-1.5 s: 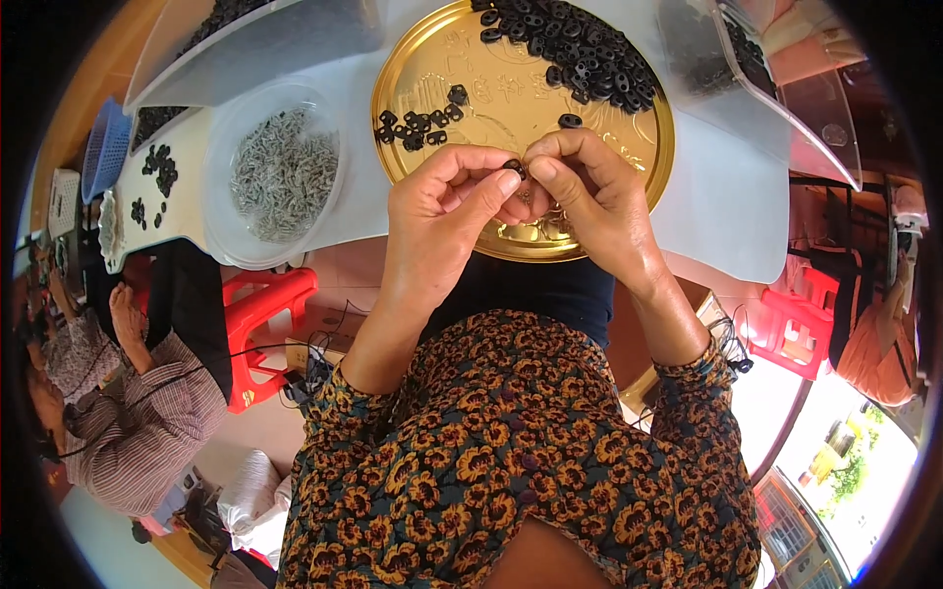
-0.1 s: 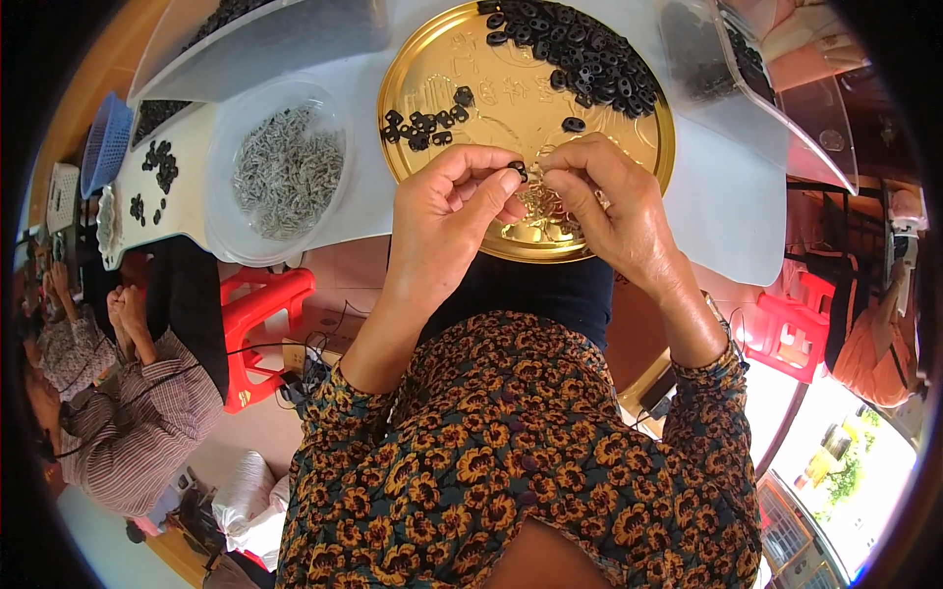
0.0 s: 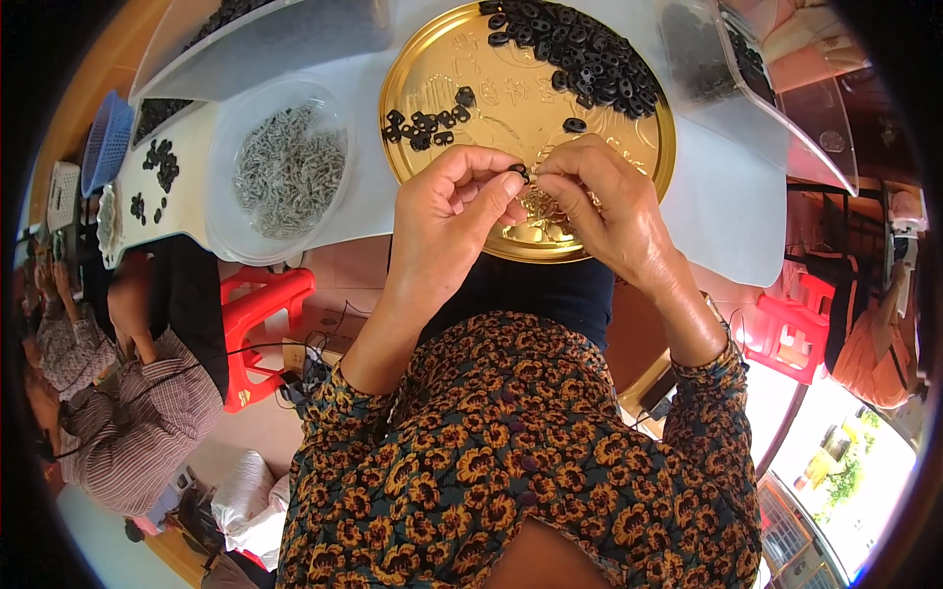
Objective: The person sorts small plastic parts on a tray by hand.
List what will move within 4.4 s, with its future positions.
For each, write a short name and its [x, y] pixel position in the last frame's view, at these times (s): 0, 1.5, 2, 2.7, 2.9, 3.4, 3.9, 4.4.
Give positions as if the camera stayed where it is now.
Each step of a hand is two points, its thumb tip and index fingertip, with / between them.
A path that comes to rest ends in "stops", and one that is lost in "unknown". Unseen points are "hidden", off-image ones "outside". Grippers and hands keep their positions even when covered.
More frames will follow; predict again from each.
small black plastic insert: [519, 172] [507, 185] [512, 179] [508, 193] [509, 179] [510, 164] [506, 163] [516, 167]
black oval plastic shell: [575, 125] [568, 115] [543, 139] [546, 141] [540, 141] [539, 147] [551, 146] [543, 155]
small metal clip: [532, 175] hidden [527, 185] [524, 195] [525, 181] [523, 164] [518, 169] [526, 174]
left hand: [515, 178]/[516, 166] [503, 191]/[503, 179] [510, 190]/[513, 165] [507, 205]/[507, 178] [511, 194]/[508, 164] [508, 173]/[506, 149] [504, 169]/[503, 157] [517, 175]/[512, 161]
right hand: [549, 182]/[554, 166] [579, 123]/[579, 109] [562, 146]/[548, 113] [547, 160]/[538, 124] [540, 153]/[539, 136] [545, 168]/[550, 144] [566, 154]/[556, 141] [559, 168]/[556, 152]

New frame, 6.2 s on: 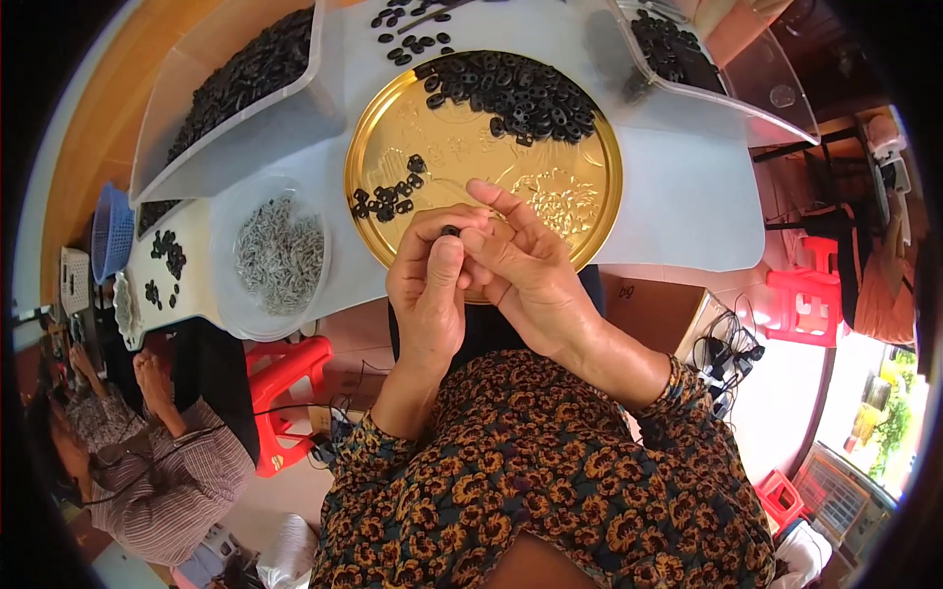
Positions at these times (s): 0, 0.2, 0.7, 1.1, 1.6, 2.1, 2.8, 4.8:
small black plastic insert: [525, 140] [525, 140] [525, 140] [520, 151] [516, 163] [496, 181] [417, 231] hidden
left hand: [451, 236]/[469, 224] [449, 236]/[467, 220] [431, 242]/[432, 213] [425, 247]/[430, 218] [435, 241]/[446, 218] [455, 229]/[460, 208] [403, 237]/[403, 222] unknown
right hand: [480, 232]/[475, 193] [476, 236]/[470, 195] [729, 42]/[739, 20] [536, 144]/[537, 136] [524, 163]/[533, 157] [509, 183]/[509, 174] [540, 163]/[537, 151] [516, 216]/[518, 213]

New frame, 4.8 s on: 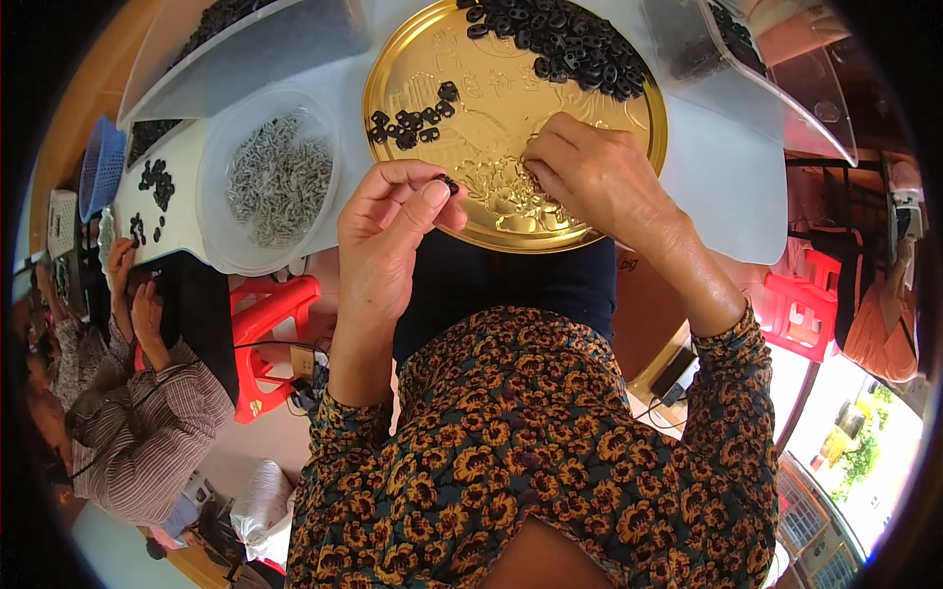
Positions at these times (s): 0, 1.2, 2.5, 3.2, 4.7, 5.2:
small black plastic insert: hidden [505, 172] [505, 114] [501, 113] [516, 128] [516, 128]
right hand: [551, 164]/[554, 161] [566, 132]/[554, 120] [537, 133]/[536, 93] [513, 145]/[525, 120] [540, 138]/[536, 115] [527, 148]/[526, 133]

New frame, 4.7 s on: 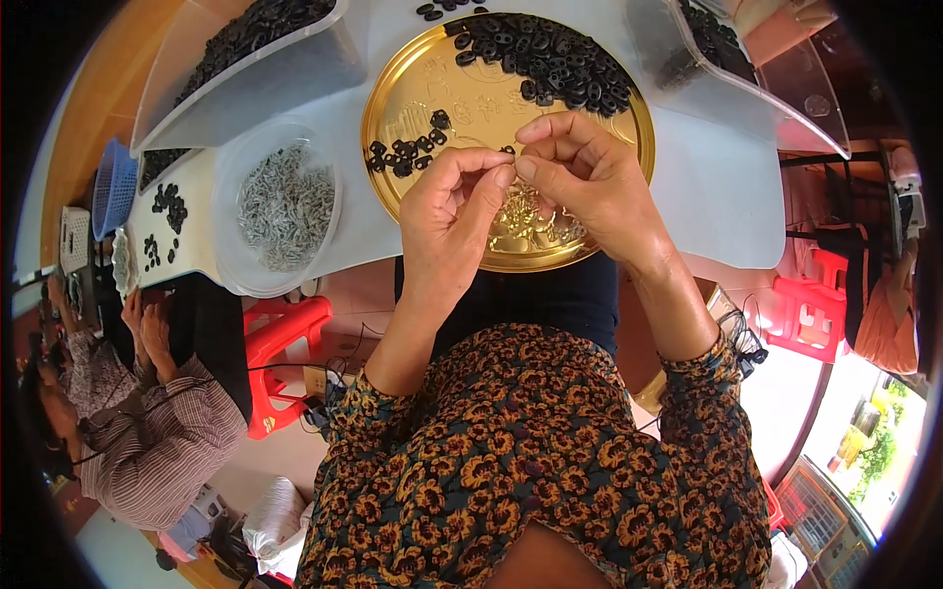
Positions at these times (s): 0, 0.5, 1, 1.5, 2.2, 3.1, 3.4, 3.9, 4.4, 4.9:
left hand: [505, 173]/[505, 161] [489, 163]/[495, 158] [502, 174]/[502, 163] [510, 181]/[505, 169] [462, 160]/[466, 141] [429, 187]/[433, 169] [434, 187]/[438, 168] [445, 182]/[450, 164] [505, 167]/[495, 154] [500, 163]/[498, 153]
right hand: [529, 161]/[526, 139] [517, 171]/[517, 157] [524, 165]/[522, 155] [529, 170]/[527, 156] [561, 145]/[554, 126] [556, 165]/[553, 155] [561, 164]/[563, 156] [571, 157]/[575, 152] [571, 149]/[575, 143] [590, 158]/[593, 149]

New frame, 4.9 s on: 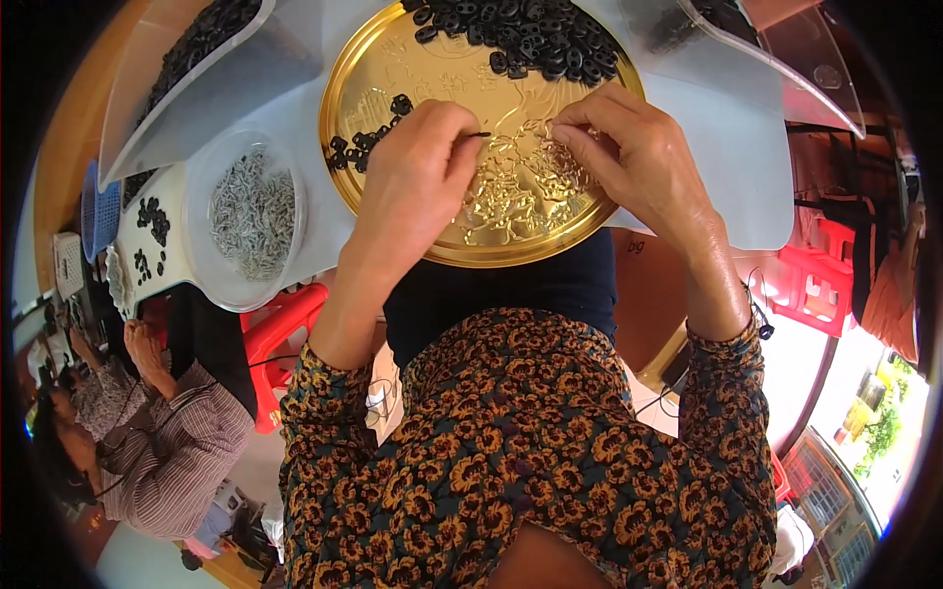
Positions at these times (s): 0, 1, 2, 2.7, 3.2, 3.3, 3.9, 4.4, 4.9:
small black plastic insert: [480, 134] [397, 203] [402, 195] hidden hidden hidden [472, 172] [473, 181] [473, 190]
left hand: [471, 145]/[468, 134] [393, 204]/[395, 182] [401, 196]/[408, 173] [480, 176]/[475, 161] [466, 159]/[455, 158] [465, 158]/[455, 157] [475, 180]/[480, 143] [480, 168]/[478, 163] [465, 174]/[486, 162]
right hand: [570, 133]/[574, 122] [494, 201]/[493, 188] [488, 169]/[490, 149] [506, 166]/[490, 129] [504, 155]/[484, 122] [511, 152]/[490, 120] [517, 149]/[500, 116] [504, 156]/[491, 128] [502, 167]/[499, 146]

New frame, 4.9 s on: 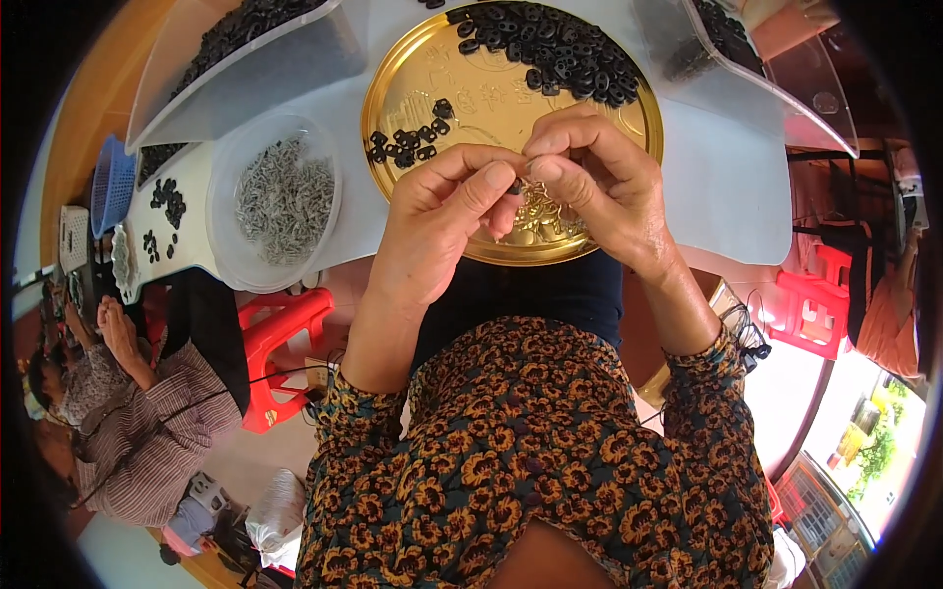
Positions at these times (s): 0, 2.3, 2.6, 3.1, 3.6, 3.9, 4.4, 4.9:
small black plastic insert: [514, 187] [509, 156] [513, 159] [512, 158] [507, 157] [502, 159] [505, 160] [513, 170]
left hand: [504, 174]/[522, 166] [509, 170]/[505, 148] [509, 172]/[504, 153] [511, 169]/[503, 153] [507, 169]/[498, 154] [496, 166]/[491, 154] [502, 168]/[499, 156] [507, 177]/[504, 164]
right hand: [538, 171]/[535, 152] [550, 138]/[530, 143] [540, 147]/[528, 149] [541, 146]/[533, 148] [529, 153]/[522, 154] [536, 155]/[519, 152] [537, 160]/[533, 148] [533, 171]/[539, 165]

